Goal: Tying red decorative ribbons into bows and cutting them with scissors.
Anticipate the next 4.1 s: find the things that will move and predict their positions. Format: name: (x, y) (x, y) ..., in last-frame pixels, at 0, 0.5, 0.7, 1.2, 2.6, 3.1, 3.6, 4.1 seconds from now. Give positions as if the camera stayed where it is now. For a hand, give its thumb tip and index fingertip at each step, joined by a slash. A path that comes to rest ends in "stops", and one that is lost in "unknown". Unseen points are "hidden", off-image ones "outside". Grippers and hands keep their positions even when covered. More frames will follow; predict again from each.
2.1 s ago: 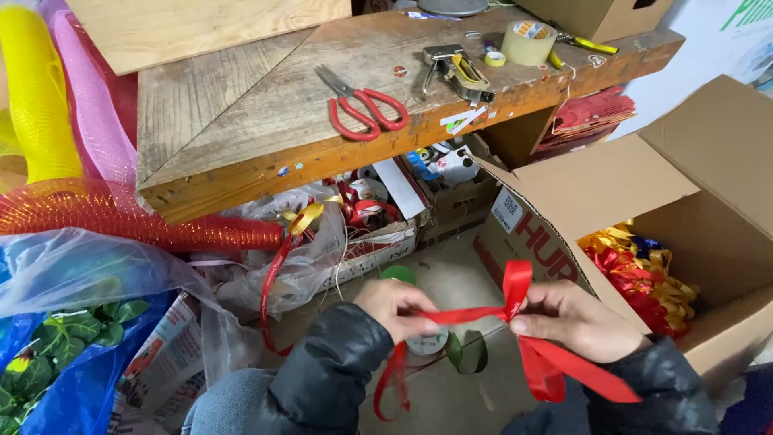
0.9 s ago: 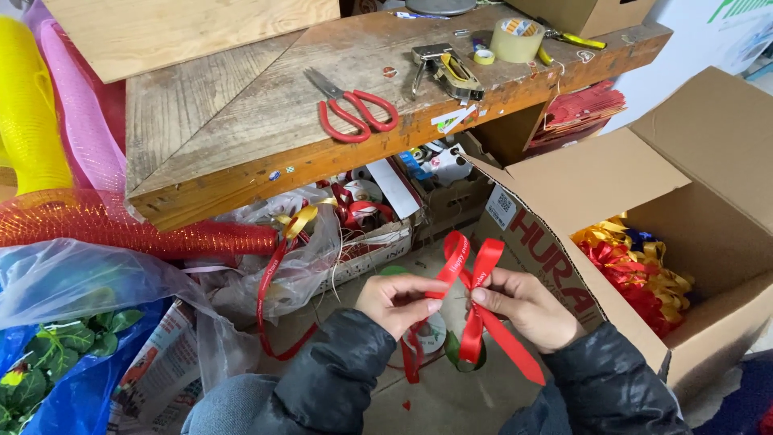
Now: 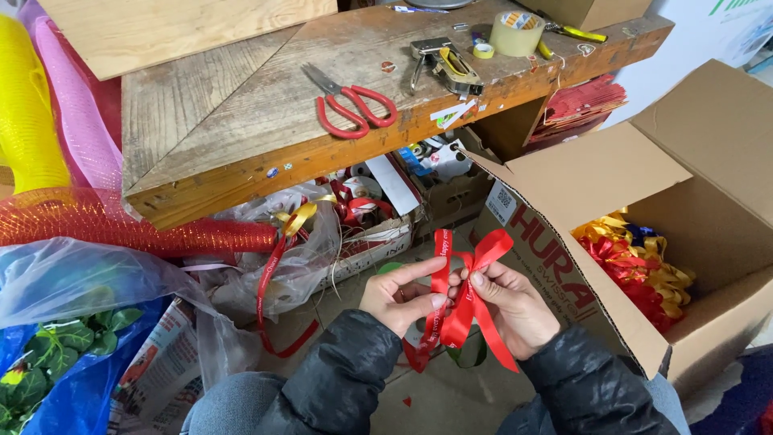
red ribbon bow: (466, 285) (465, 285) (463, 284) (461, 280) (489, 282) (466, 291) (457, 295) (465, 291)
left hand: (442, 301)/(443, 262) (444, 299)/(444, 262) (445, 299)/(444, 263) (440, 294)/(440, 256) (416, 287)/(427, 278) (432, 303)/(436, 275) (435, 306)/(440, 275) (440, 301)/(444, 270)
right hand: (476, 276)/(459, 269) (472, 277)/(459, 274) (468, 279)/(455, 274) (469, 277)/(464, 277) (487, 276)/(479, 271) (463, 285)/(455, 286) (451, 285)/(445, 283) (467, 283)/(453, 286)

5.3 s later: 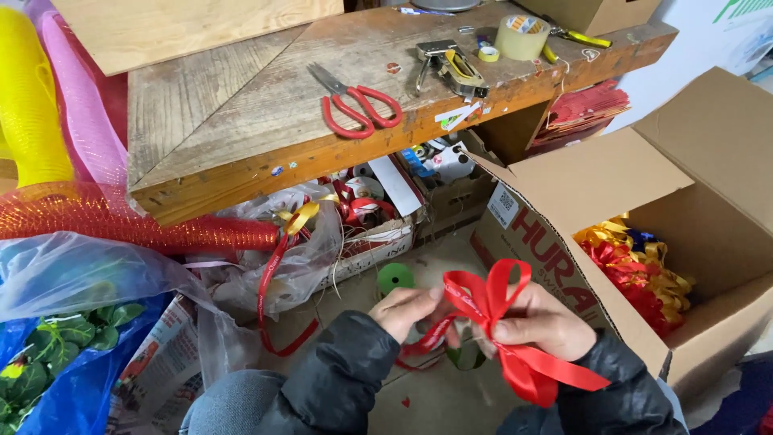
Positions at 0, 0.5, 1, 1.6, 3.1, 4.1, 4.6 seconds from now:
red ribbon bow: (495, 326) (508, 301) (517, 280) (493, 280) (469, 287) (519, 264) (530, 265)
left hand: (435, 291)/(463, 325) (365, 273)/(371, 265) (414, 285)/(430, 277) (436, 296)/(435, 263) (450, 303)/(449, 266) (450, 327)/(440, 258) (435, 313)/(444, 313)
right hand: (493, 332)/(488, 342) (508, 311)/(511, 316) (510, 278)/(509, 283) (493, 276)/(483, 271) (475, 281)/(461, 281) (512, 247)/(508, 254) (526, 258)/(514, 262)

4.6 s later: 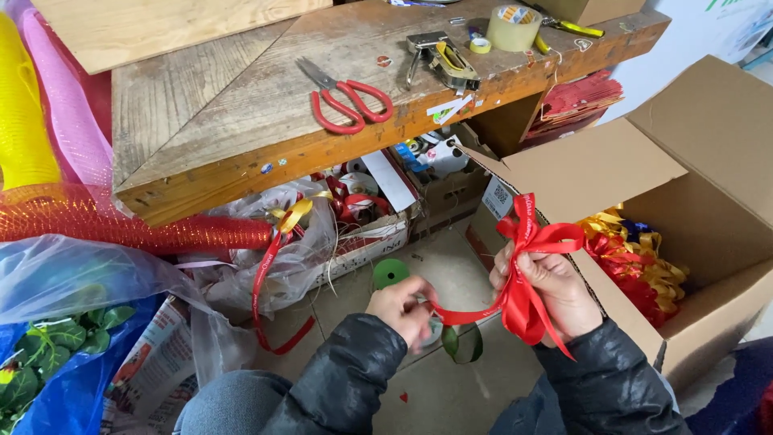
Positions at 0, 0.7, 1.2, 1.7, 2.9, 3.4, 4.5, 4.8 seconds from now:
red ribbon bow: (522, 260) (470, 286) (461, 287) (463, 286) (457, 292) (518, 327) (483, 279) (464, 284)
left hand: (429, 309)/(438, 309) (435, 301)/(428, 267) (434, 299)/(436, 266) (431, 300)/(433, 264) (439, 309)/(444, 262) (452, 306)/(460, 344) (427, 293)/(430, 270) (439, 303)/(436, 267)
right hand: (517, 253)/(506, 257) (464, 281)/(458, 283) (455, 282)/(451, 287) (460, 282)/(454, 287) (449, 287)/(436, 281) (518, 333)/(503, 334) (482, 275)/(479, 280) (464, 280)/(452, 269)

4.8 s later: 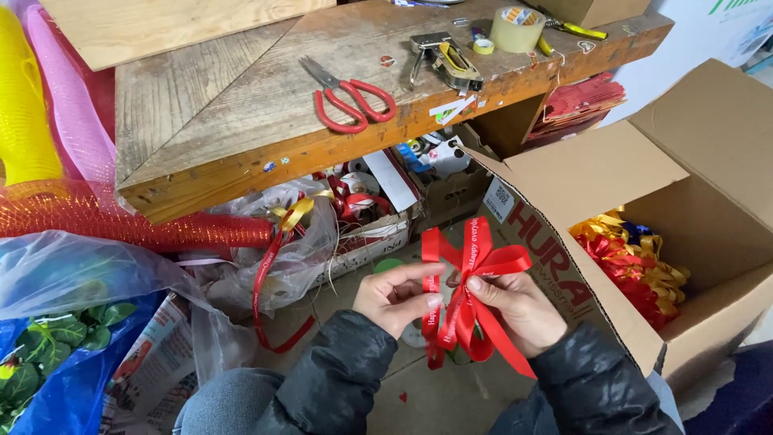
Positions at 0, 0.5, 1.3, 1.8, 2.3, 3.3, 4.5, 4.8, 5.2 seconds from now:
red ribbon bow: (466, 285) (463, 286) (458, 290) (454, 289) (459, 296) (482, 279) (464, 287) (458, 289) (454, 294)
left hand: (440, 304)/(438, 267) (440, 300)/(444, 265) (444, 302)/(444, 267) (431, 293)/(435, 259) (439, 306)/(452, 263) (426, 292)/(430, 275) (439, 302)/(439, 261) (440, 302)/(441, 262) (437, 307)/(444, 269)
right hand: (466, 281)/(454, 270) (469, 280)/(450, 280) (458, 286)/(441, 281) (456, 283)/(447, 285) (442, 288)/(437, 281) (475, 275)/(466, 268) (453, 279)/(450, 275) (449, 280)/(442, 271) (442, 288)/(433, 272)

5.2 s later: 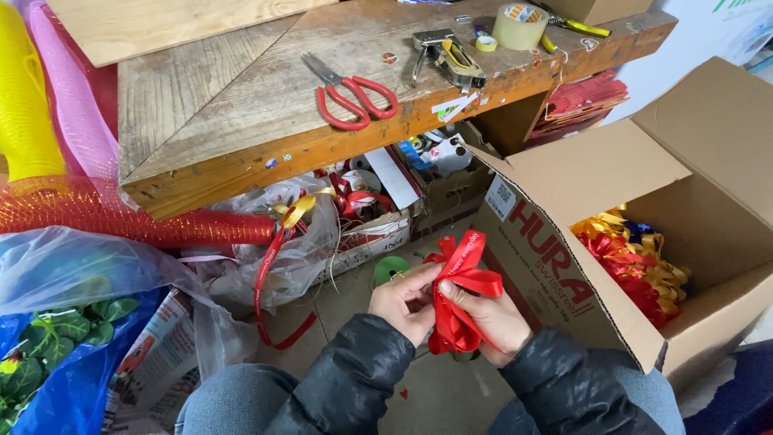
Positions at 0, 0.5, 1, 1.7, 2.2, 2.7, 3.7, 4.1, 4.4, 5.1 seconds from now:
red ribbon bow: (455, 290) (461, 283) (447, 285) (439, 288) (390, 253) (334, 245) (315, 256) (318, 244) (294, 239) (291, 232)
red-handled scissors: (349, 93) (349, 93) (349, 93) (349, 93) (349, 93) (349, 93) (349, 93) (349, 93) (340, 90) (440, 283)
gold twist tie: hidden hidden hidden hidden hidden hidden hidden (359, 303) (336, 305) (339, 296)
left hand: (438, 303)/(446, 265) (452, 283)/(443, 280) (441, 291)/(433, 288) (432, 286)/(433, 283) (385, 255)/(379, 252) (327, 244)/(322, 244) (305, 257)/(309, 254) (304, 246)/(309, 242) (279, 243)/(291, 235) (277, 240)/(286, 230)
right hand: (444, 284)/(435, 269) (453, 275)/(448, 285) (444, 281)/(438, 279) (440, 286)/(443, 272) (463, 254)/(461, 247) (431, 302)/(429, 297) (384, 258)/(368, 255) (378, 224)/(363, 217) (344, 102)/(362, 83) (427, 308)/(445, 262)

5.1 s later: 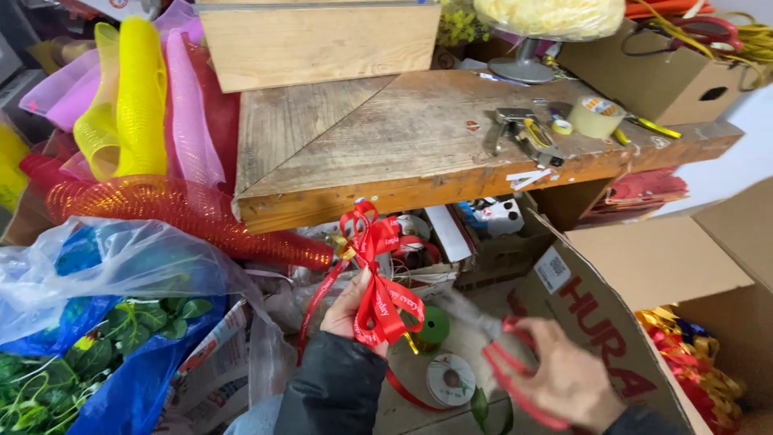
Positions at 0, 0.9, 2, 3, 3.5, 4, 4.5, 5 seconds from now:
red ribbon bow: (376, 272) (384, 279) (453, 332) (452, 322) (443, 319) (456, 327) (475, 338) (468, 342)
red-handled scissors: (505, 350) (464, 165) (438, 147) stops
gold twist tie: (411, 343) (444, 297) (475, 363) (488, 330) (493, 334) (499, 339) (504, 343) (488, 333)
left hand: (363, 277)/(370, 269) (370, 282)/(381, 276) (449, 330)/(442, 325) (443, 320)/(437, 315) (435, 358)/(446, 351) unknown
right hand: (494, 375)/(513, 331) (458, 176)/(484, 185) (499, 371)/(488, 377) (495, 347)/(481, 327) (501, 353)/(471, 342) (503, 365)/(488, 363) (501, 343)/(492, 336) (512, 343)/(505, 332)

